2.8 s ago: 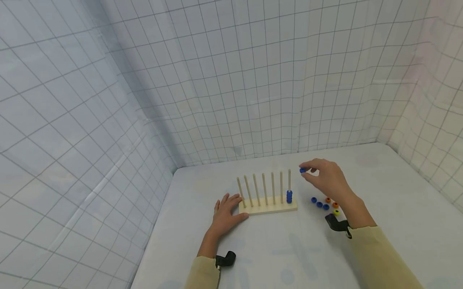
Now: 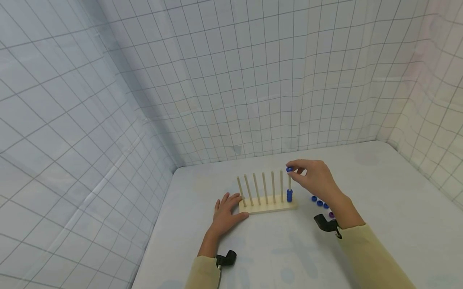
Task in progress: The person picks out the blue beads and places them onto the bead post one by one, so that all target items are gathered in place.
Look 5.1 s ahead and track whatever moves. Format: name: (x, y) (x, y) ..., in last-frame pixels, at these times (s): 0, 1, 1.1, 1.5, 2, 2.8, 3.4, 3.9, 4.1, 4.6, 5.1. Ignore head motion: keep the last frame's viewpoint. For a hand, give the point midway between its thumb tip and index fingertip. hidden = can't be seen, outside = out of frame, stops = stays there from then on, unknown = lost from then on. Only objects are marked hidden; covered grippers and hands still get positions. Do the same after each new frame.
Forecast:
blue bead: (290, 169) (289, 173) (290, 174) (289, 177) (289, 179) (289, 183) (289, 186) stops
right hand: (280, 170) (281, 174) (281, 175) (281, 177) (281, 180) (281, 184) (280, 187) (280, 189) (281, 189) (282, 189) (292, 186)

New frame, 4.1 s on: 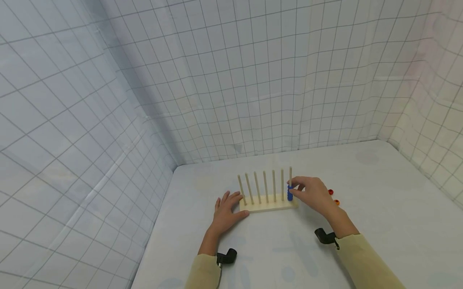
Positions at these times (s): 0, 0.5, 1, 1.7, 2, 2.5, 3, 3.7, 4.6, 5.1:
blue bead: (314, 198) (314, 198) (314, 198) (314, 198) (314, 198) (314, 197) (313, 199) (313, 197) (309, 192) (309, 187)
right hand: (281, 188) (283, 187) (293, 185) (304, 192) (307, 194) (306, 197) (305, 200) (305, 197) (301, 193) (300, 188)

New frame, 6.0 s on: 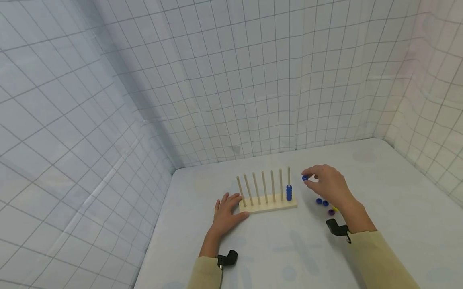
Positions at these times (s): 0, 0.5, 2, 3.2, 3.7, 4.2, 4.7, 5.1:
blue bead: (305, 178) (304, 174) (295, 164) (289, 166) (289, 167) (289, 169) stops
right hand: (296, 179) (295, 176) (286, 166) (280, 167) (280, 168) (279, 170) stops

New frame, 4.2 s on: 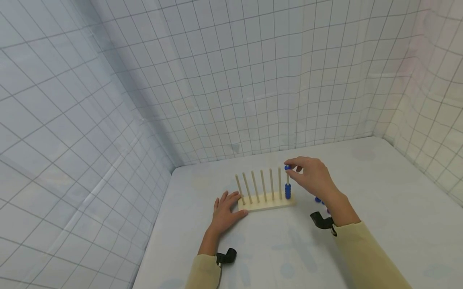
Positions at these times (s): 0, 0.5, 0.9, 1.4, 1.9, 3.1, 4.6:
blue bead: (288, 168) (288, 169) (287, 171) (287, 172) (287, 174) (288, 180) (288, 183)
right hand: (278, 168) (278, 170) (279, 171) (279, 172) (279, 174) (279, 180) (283, 183)

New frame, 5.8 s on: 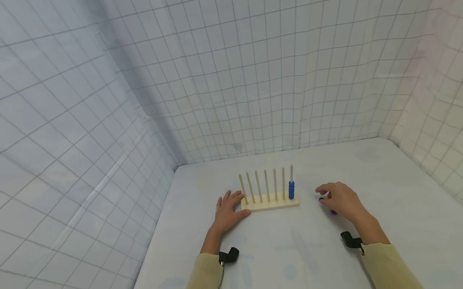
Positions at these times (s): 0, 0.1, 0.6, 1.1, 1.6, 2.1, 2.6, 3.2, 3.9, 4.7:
blue bead: (321, 199) (321, 199) (321, 200) (320, 200) (319, 196) (315, 193) (313, 187) (309, 178) (303, 167) (295, 163)
right hand: (311, 196) (311, 198) (313, 200) (312, 200) (310, 197) (307, 193) (304, 189) (300, 180) (293, 170) (286, 164)

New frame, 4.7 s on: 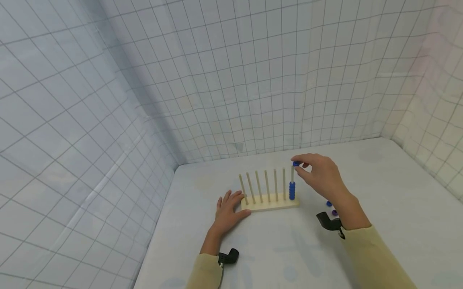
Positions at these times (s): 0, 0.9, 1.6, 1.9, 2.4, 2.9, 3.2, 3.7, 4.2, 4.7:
blue bead: (296, 164) (293, 166) (292, 169) (293, 169) (292, 171) (292, 173) (292, 173) (292, 174) (292, 177) (292, 179)
right hand: (287, 165) (283, 167) (282, 170) (283, 170) (283, 172) (283, 173) (283, 174) (283, 176) (283, 177) (284, 179)

